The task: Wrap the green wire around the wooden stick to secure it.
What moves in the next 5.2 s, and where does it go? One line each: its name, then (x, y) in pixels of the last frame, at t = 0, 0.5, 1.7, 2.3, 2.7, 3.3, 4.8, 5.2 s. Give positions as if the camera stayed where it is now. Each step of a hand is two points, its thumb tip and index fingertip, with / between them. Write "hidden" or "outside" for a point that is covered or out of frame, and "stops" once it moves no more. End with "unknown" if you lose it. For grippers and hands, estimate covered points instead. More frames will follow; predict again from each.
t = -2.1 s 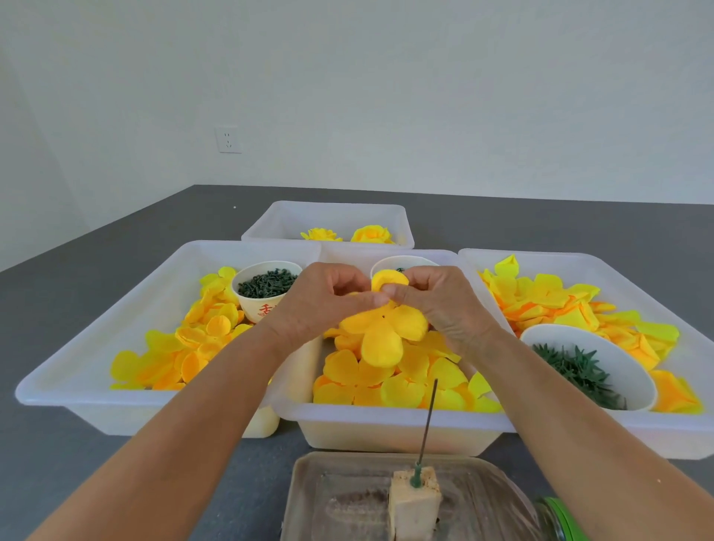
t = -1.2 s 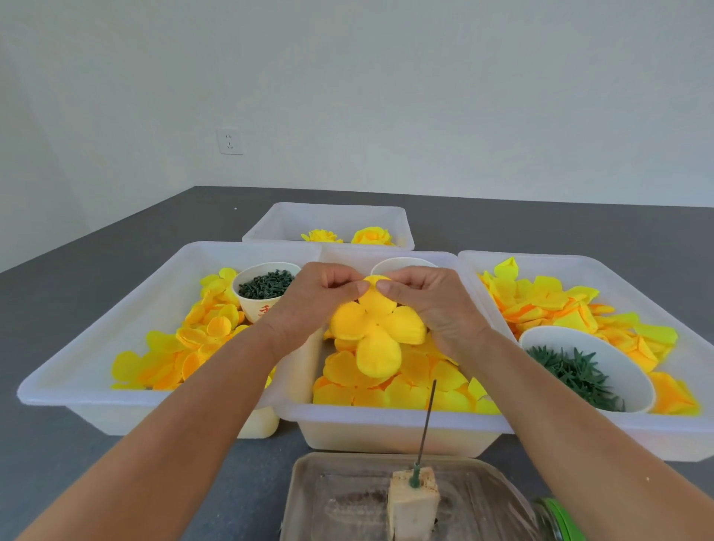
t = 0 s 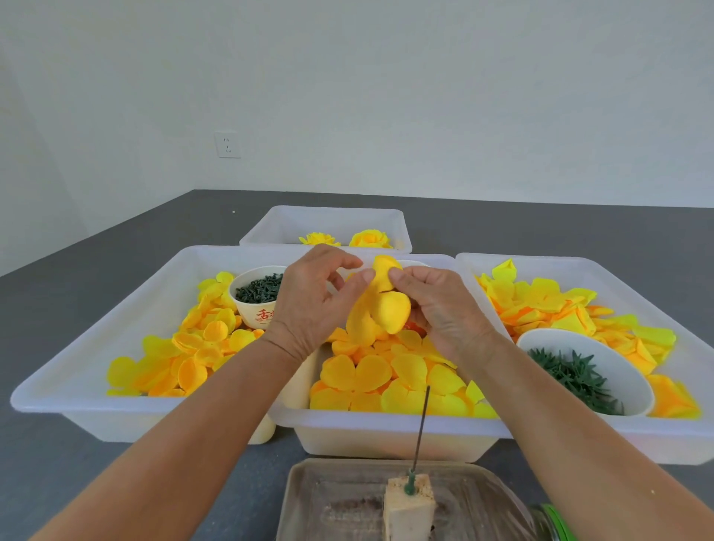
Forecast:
orange-yellow rounded petal piece: (376, 300) (381, 328) (335, 290) (352, 306) (372, 314) (384, 316) (360, 332) (364, 321)
lemon-yellow rounded petal piece: hidden hidden (402, 322) (395, 379) stops
left hand: (372, 267)/(361, 264) (386, 301)/(381, 287) (317, 258)/(314, 267) (351, 276)/(343, 282) (377, 310)/(374, 292) (401, 317)/(383, 282) (370, 294)/(373, 292) (365, 289)/(369, 283)
right hand: (385, 271)/(375, 287) (371, 281)/(390, 305) (384, 279)/(394, 275) (362, 296)/(361, 306) (370, 281)/(369, 303) (378, 282)/(388, 302) (370, 302)/(372, 298) (374, 288)/(373, 293)

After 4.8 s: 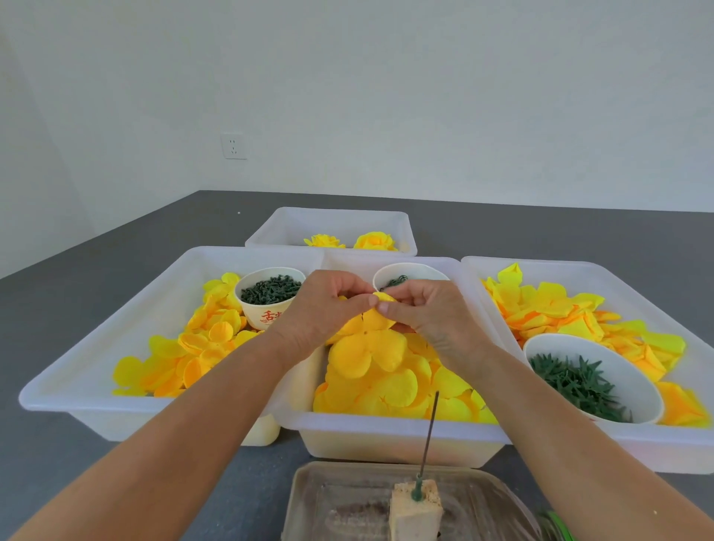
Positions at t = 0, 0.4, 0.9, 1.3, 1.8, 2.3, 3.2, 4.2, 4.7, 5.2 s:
orange-yellow rounded petal piece: (366, 335) (370, 324) (373, 330) (361, 309) (371, 323) (370, 320) (374, 312) (365, 304) (364, 296) (347, 278)
lemon-yellow rounded petal piece: hidden hidden hidden hidden hidden hidden hidden (388, 290) (398, 280) (419, 266)
left hand: (376, 296)/(379, 295) (371, 292)/(375, 286) (367, 304)/(360, 300) (347, 291)/(342, 254) (366, 294)/(378, 299) (372, 297)/(362, 302) (381, 308)/(382, 296) (357, 291)/(358, 275) (349, 286)/(345, 283) (319, 276)/(316, 273)
right hand: (376, 305)/(378, 301) (380, 291)/(379, 296) (378, 286)/(377, 295) (381, 300)/(386, 302) (382, 293)/(379, 286) (383, 287)/(378, 298) (387, 292)/(381, 305) (375, 297)/(384, 303) (391, 291)/(397, 284) (428, 260)/(424, 255)

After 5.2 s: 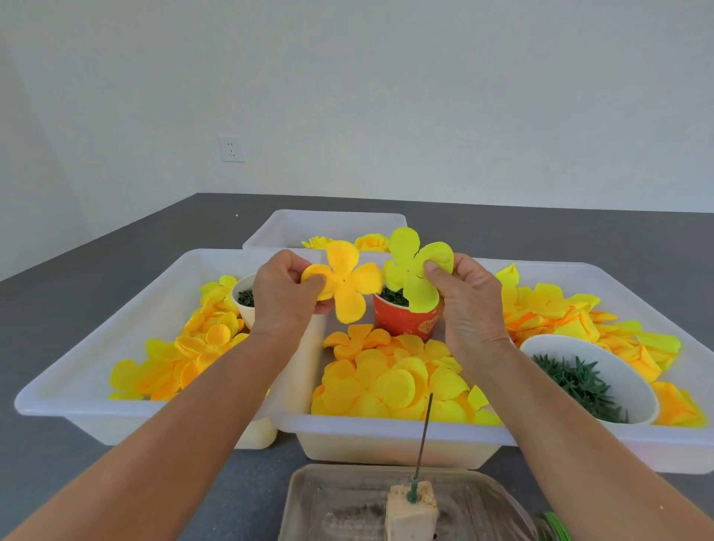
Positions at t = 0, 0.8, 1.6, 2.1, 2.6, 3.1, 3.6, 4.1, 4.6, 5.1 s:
orange-yellow rounded petal piece: (344, 280) (354, 320) (364, 349) hidden hidden hidden hidden hidden hidden hidden
lemon-yellow rounded petal piece: (415, 268) (409, 314) (396, 365) hidden hidden hidden hidden hidden hidden hidden
stack of yellow pointed petals: hidden hidden hidden hidden (553, 287) (529, 273) (523, 301) (510, 309) stops
left hand: (316, 278)/(313, 275) (333, 295)/(338, 293) (362, 285)/(367, 287) (471, 263)/(476, 269) (470, 280)/(479, 285) (487, 267)/(501, 250) (502, 308)/(521, 289) (502, 293)/(503, 291) (497, 290)/(482, 309) (511, 312)/(519, 290)
right hand: (424, 261)/(420, 256) (416, 291)/(411, 279) (412, 319)/(412, 328) (562, 309)/(558, 297) (575, 276)/(567, 278) (546, 277)/(543, 268) (547, 296)/(557, 290) (526, 305)/(532, 289) (519, 301)/(522, 288) (514, 293)/(511, 308)

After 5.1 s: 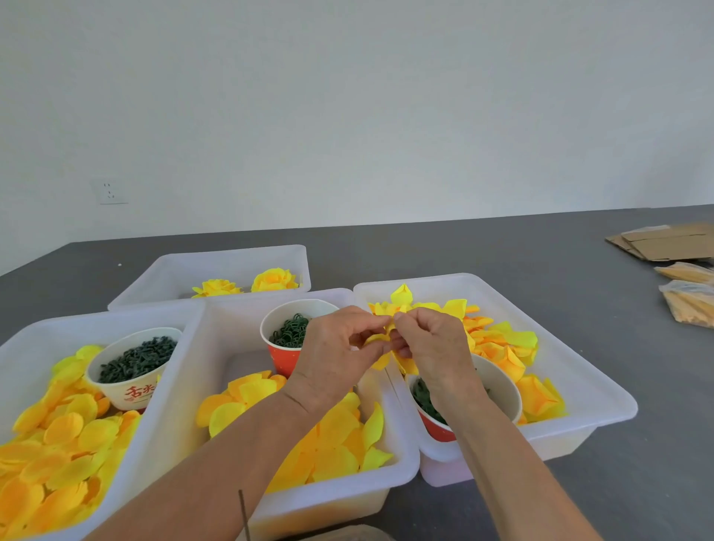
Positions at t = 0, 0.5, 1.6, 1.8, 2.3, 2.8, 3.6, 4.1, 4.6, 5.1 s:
stack of yellow pointed petals: (389, 340) (390, 347) (389, 328) (407, 319) (453, 305) (445, 314) (451, 314) (451, 320) (420, 336) (405, 323)
yellow pointed petal piece: hidden hidden hidden (356, 308) (386, 317) (397, 314) hidden hidden hidden hidden
left hand: (389, 339)/(393, 316) (385, 319)/(382, 321) (367, 315)/(371, 320) (342, 309)/(344, 310) (376, 312)/(380, 297) (394, 316)/(402, 309) (382, 330)/(390, 304) (401, 327)/(399, 308) (417, 331)/(415, 325) (388, 318)/(389, 329)
right hand: (392, 319)/(389, 335) (382, 323)/(397, 335) (398, 311)/(399, 322) (424, 307)/(422, 317) (468, 306)/(480, 296) (464, 298)/(475, 299) (467, 308)/(473, 307) (454, 296)/(470, 326) (408, 302)/(426, 327) (403, 321)/(414, 314)

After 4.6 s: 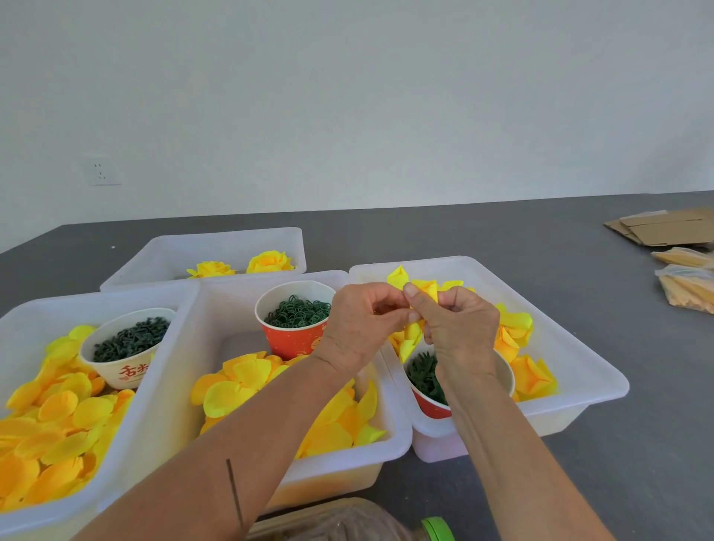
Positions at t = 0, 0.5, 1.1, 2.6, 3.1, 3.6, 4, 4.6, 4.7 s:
stack of yellow pointed petals: (415, 316) (401, 303) (399, 300) (464, 288) (464, 289) (430, 299) (400, 295) (452, 291) (447, 290)
yellow pointed petal piece: hidden hidden hidden (381, 290) (406, 301) hidden hidden hidden hidden
left hand: (413, 310)/(411, 305) (383, 298)/(384, 309) (386, 294)/(390, 293) (368, 288)/(361, 291) (386, 298)/(382, 286) (426, 305)/(428, 283) (390, 283)/(392, 289) (354, 281)/(359, 280) (358, 286)/(369, 281)
right hand: (404, 282)/(422, 306) (399, 301)/(410, 294) (394, 292)/(401, 297) (478, 277)/(467, 291) (468, 276)/(468, 291) (420, 280)/(432, 309) (406, 286)/(401, 292) (459, 278)/(464, 311) (457, 280)/(452, 295)

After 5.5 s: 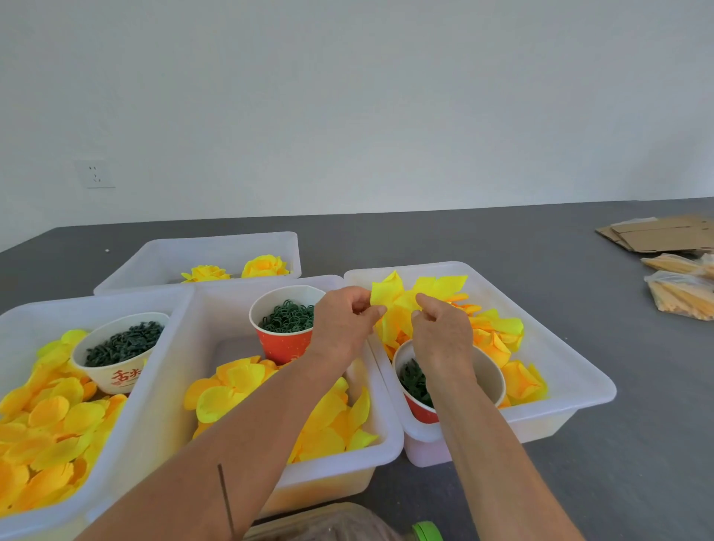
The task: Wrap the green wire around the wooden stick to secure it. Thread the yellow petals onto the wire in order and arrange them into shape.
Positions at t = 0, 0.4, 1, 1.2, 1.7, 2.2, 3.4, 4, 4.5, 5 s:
small green plastic piece: hidden hidden hidden hidden hidden hidden hidden (109, 319) (129, 295) (150, 365)
left hand: (381, 305)/(374, 307) (376, 298)/(354, 272) (385, 306)/(394, 305) (384, 306)/(395, 303) (286, 287)/(295, 291) (84, 337)/(104, 349) (65, 345)/(83, 358) (64, 339)/(79, 354) (107, 297)/(119, 296) (137, 377)/(147, 372)
right hand: (421, 309)/(422, 289) (433, 306)/(423, 284) (421, 292)/(411, 280) (413, 292)/(397, 291) (369, 306)/(360, 308) (247, 312)/(235, 320) (128, 345)/(132, 337) (113, 301)/(96, 301) (142, 306)/(121, 292) (162, 389)/(142, 368)

